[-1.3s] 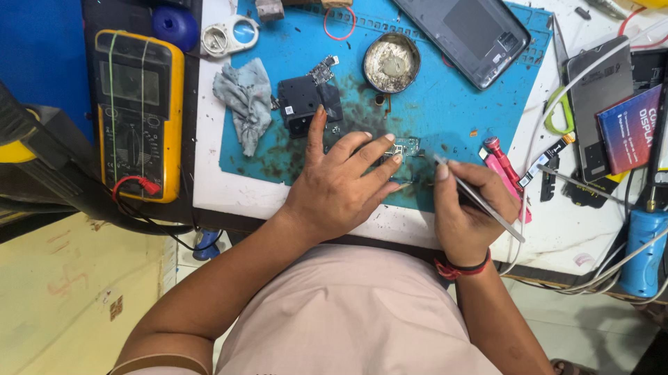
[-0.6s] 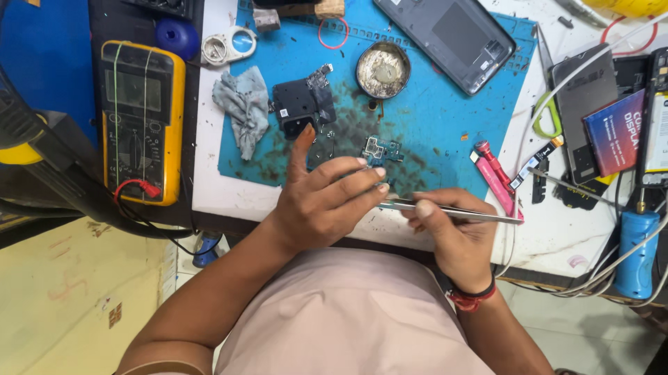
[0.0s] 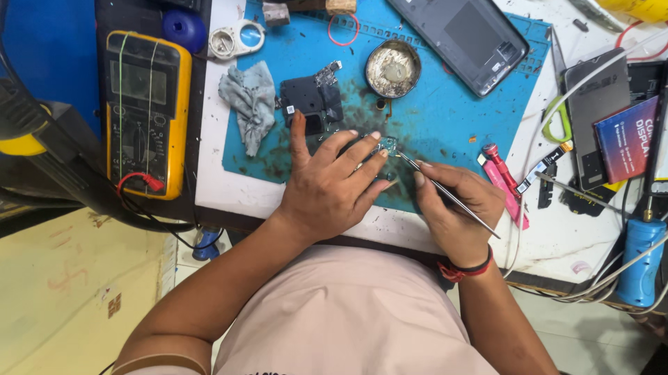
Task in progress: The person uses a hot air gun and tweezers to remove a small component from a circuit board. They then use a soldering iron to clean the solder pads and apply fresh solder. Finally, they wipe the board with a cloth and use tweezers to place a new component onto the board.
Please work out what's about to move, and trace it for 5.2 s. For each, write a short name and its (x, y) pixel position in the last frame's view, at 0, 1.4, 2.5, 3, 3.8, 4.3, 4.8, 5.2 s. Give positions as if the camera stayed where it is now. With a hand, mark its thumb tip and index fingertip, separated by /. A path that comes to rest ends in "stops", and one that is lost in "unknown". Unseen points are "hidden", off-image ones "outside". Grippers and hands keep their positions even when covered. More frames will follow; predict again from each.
metal tweezers: (449, 195) (445, 194) (445, 193) (448, 194) (448, 193) (447, 192) (453, 203) (478, 194)
left hand: (386, 183)/(381, 156) (386, 184)/(384, 155) (388, 182)/(385, 154) (387, 181)/(383, 154) (388, 181)/(384, 153) (388, 182)/(384, 154) (390, 180)/(392, 146) (155, 256)/(233, 232)
right hand: (421, 176)/(425, 166) (418, 176)/(422, 164) (418, 175)/(421, 166) (421, 173)/(423, 165) (419, 174)/(422, 164) (420, 172)/(423, 163) (420, 184)/(425, 175) (471, 182)/(467, 176)

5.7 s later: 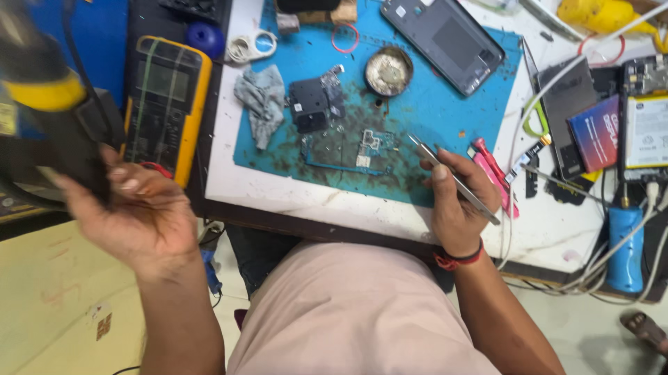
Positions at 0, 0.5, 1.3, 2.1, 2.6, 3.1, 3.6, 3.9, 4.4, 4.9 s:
metal tweezers: (455, 180) (464, 177) (460, 176) (449, 171) (430, 187) stops
black and yellow hot air gun: (61, 120) (120, 137) (280, 185) (347, 85) (348, 82) (345, 82) stops
left hand: (56, 183)/(107, 166) (34, 204)/(64, 171) (302, 201)/(281, 207) (362, 43)/(351, 76) (358, 52)/(339, 87) stops
right hand: (440, 169)/(442, 154) (453, 167)/(451, 146) (434, 163)/(442, 146) (438, 168)/(458, 142) (418, 179)/(424, 159) (416, 179)/(422, 160) stops

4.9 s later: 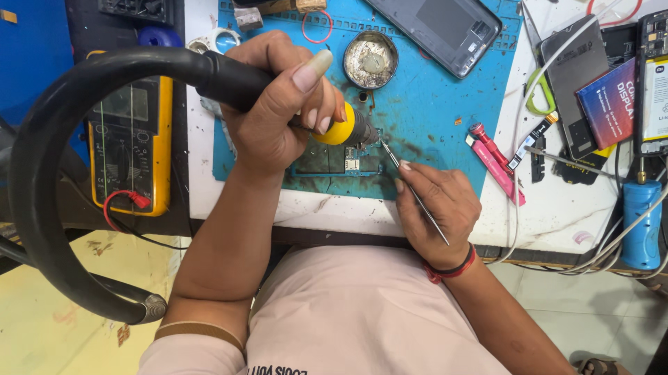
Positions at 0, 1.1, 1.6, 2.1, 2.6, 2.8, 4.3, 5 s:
metal tweezers: (415, 193) (416, 194) (415, 192) (414, 194) (417, 196) (435, 192) hidden (429, 151)
black and yellow hot air gun: (292, 104) (293, 106) (293, 106) (293, 107) (296, 107) (296, 111) (20, 358) (247, 204)
black-handled soldering iron: hidden hidden hidden hidden hidden hidden (258, 31) (466, 197)
left hand: (306, 68)/(290, 106) (306, 71)/(292, 107) (305, 68)/(290, 108) (305, 71)/(291, 107) (308, 71)/(294, 110) (311, 73)/(296, 113) (180, 302)/(165, 316) (240, 196)/(237, 214)
right hand: (404, 182)/(405, 165) (404, 182)/(403, 169) (403, 182)/(403, 166) (401, 182)/(399, 170) (405, 184)/(404, 173) (418, 180)/(430, 164) (252, 8)/(265, 9) (459, 189)/(463, 174)

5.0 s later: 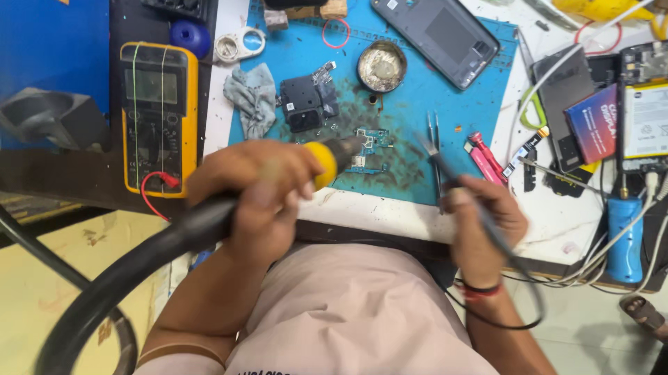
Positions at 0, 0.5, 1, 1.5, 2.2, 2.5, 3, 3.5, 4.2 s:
black and yellow hot air gun: (280, 182) (312, 165) (320, 168) stops
black-handled soldering iron: (468, 203) (441, 204) stops
left hand: (276, 173)/(267, 192) (314, 149)/(309, 178) (325, 149)/(317, 176) (327, 153)/(320, 175) stops
right hand: (462, 194)/(466, 181) (426, 192)/(441, 189) stops

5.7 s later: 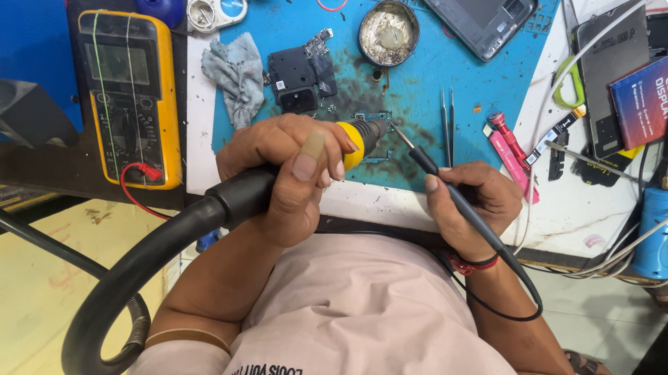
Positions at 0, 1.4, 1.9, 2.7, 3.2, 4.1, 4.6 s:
black and yellow hot air gun: (305, 167) (301, 168) (302, 167) (300, 167) (300, 165) (297, 166) (92, 162)
left hand: (313, 151)/(306, 181) (306, 157)/(303, 182) (307, 157)/(305, 182) (307, 155)/(302, 184) (307, 149)/(301, 181) (295, 151)/(294, 175) outside/(34, 172)

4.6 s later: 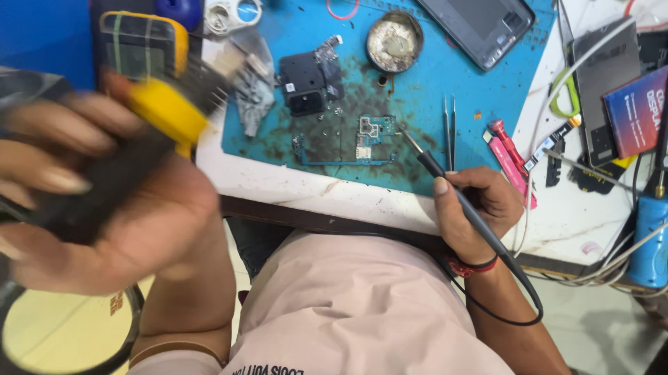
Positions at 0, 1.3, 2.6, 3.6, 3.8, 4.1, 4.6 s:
metal tweezers: (451, 145) (451, 145) (451, 145) (451, 145) (451, 145) (460, 137) (433, 93)
black and yellow hot air gun: (130, 151) (5, 88) (41, 136) stops
black-handled soldering iron: (455, 194) (460, 195) (455, 196) (393, 172) (348, 134) (354, 136) (345, 87)
left hand: (4, 226)/(70, 161) (2, 164)/(62, 146) (375, 169)/(373, 111) (398, 184)/(412, 183) (355, 155)/(373, 149) (362, 162)/(380, 155) (349, 104)/(369, 68)
right hand: (443, 180)/(453, 179) (446, 177)/(457, 174) (433, 163)/(447, 161) (394, 188)/(407, 144) (457, 153)/(477, 141) (459, 139)/(474, 141) (426, 93)/(434, 88)

